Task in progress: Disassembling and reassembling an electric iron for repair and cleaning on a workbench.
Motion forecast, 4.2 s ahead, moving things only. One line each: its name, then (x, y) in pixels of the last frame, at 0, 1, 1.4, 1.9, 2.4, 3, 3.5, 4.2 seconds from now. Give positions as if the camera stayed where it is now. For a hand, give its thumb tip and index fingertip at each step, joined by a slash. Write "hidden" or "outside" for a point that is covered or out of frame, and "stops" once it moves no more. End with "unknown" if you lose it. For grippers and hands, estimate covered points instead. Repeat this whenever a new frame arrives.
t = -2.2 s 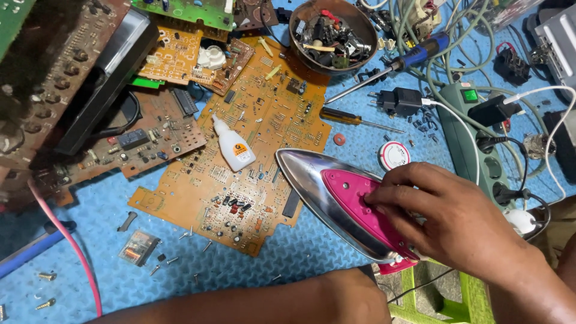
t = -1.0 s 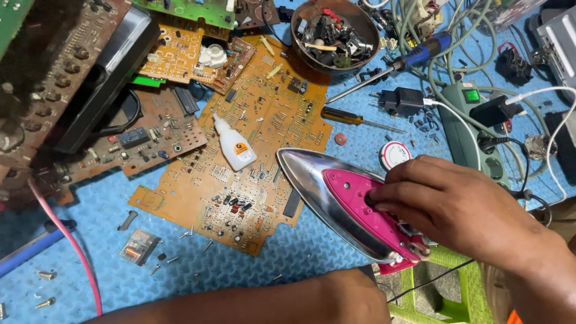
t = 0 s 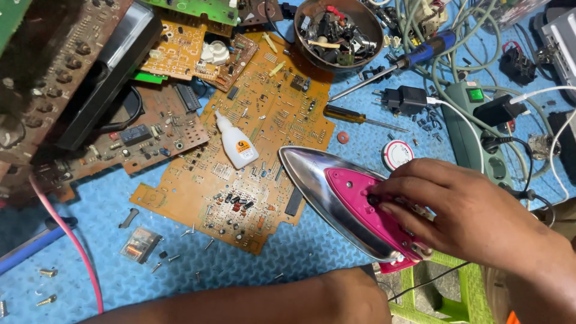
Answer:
left hand: (362, 309)/(358, 317) (366, 319)/(357, 319) (403, 282)/(393, 274) (370, 313)/(363, 315) outside outside outside outside

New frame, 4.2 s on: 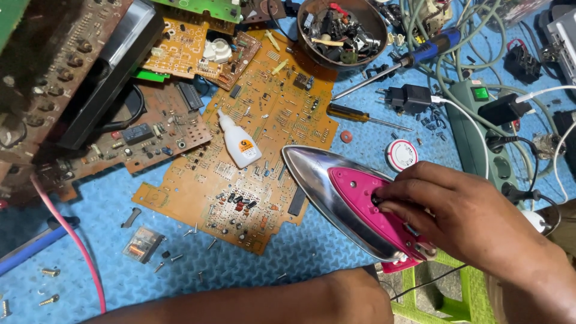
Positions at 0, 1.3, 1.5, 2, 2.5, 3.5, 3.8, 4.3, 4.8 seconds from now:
left hand: outside/(351, 321) outside outside outside outside outside (363, 323)/(356, 320) outside/(348, 319) unknown
right hand: (392, 211)/(378, 196) (397, 214)/(379, 193) (400, 212)/(374, 196) (408, 211)/(372, 195) (405, 209)/(376, 195) (396, 214)/(375, 195) (391, 215)/(374, 191) stops

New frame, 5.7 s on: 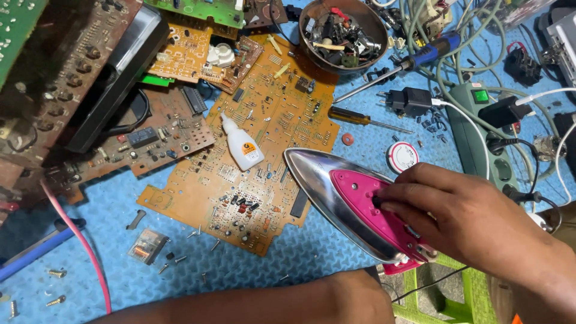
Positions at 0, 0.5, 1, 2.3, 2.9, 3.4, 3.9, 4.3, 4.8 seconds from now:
left hand: outside/(355, 321) outside/(348, 317) (364, 320)/(361, 321) outside/(343, 320) outside/(353, 317) outside/(364, 322) outside/(351, 320) (359, 319)/(360, 315) (369, 312)/(365, 318)
right hand: (391, 212)/(374, 194) (395, 212)/(375, 195) (390, 213)/(375, 195) (395, 211)/(378, 199) (391, 213)/(377, 198) (392, 213)/(373, 199) (392, 212)/(396, 195) (385, 212)/(383, 195) (388, 210)/(377, 192)

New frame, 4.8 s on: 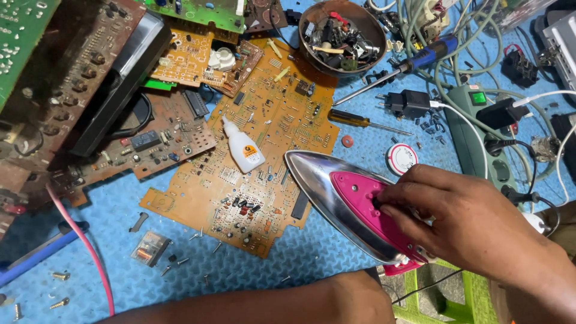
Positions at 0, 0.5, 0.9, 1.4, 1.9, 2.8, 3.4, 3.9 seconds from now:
white iron power cord with plug: hidden hidden hidden hidden (429, 307) (370, 306) (384, 318) outside
left hand: (369, 316)/(366, 321) outside outside outside (361, 315)/(358, 313) outside/(336, 321) outside/(389, 316) outside
right hand: (388, 215)/(377, 196) (388, 214)/(379, 199) (388, 215)/(378, 198) (447, 221)/(438, 192) outside/(438, 322) outside (394, 309)/(387, 309) outside

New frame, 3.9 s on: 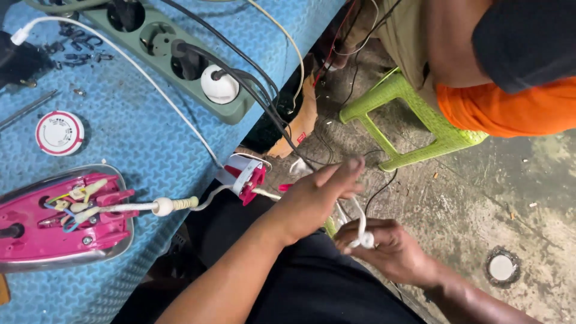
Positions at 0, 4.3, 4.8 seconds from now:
white iron power cord with plug: (363, 232) (143, 23) (150, 22)
right hand: (344, 250)/(336, 245) (138, 26)/(133, 8) (138, 28)/(147, 4)

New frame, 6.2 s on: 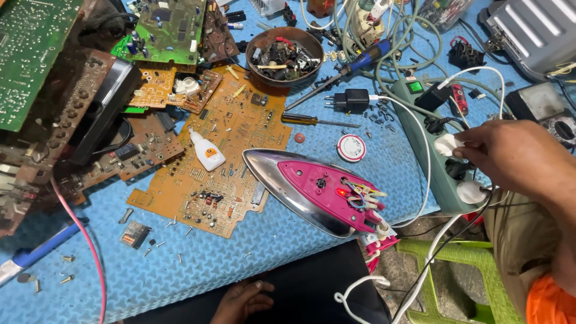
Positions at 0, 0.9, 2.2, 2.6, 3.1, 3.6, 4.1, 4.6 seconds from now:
left hand: (259, 283)/(264, 276) (299, 173)/(304, 170) (313, 176)/(317, 178) (318, 178)/(321, 184) (313, 174)/(319, 174) (320, 181)/(327, 177) (321, 171)/(330, 169) (322, 173)/(323, 177)

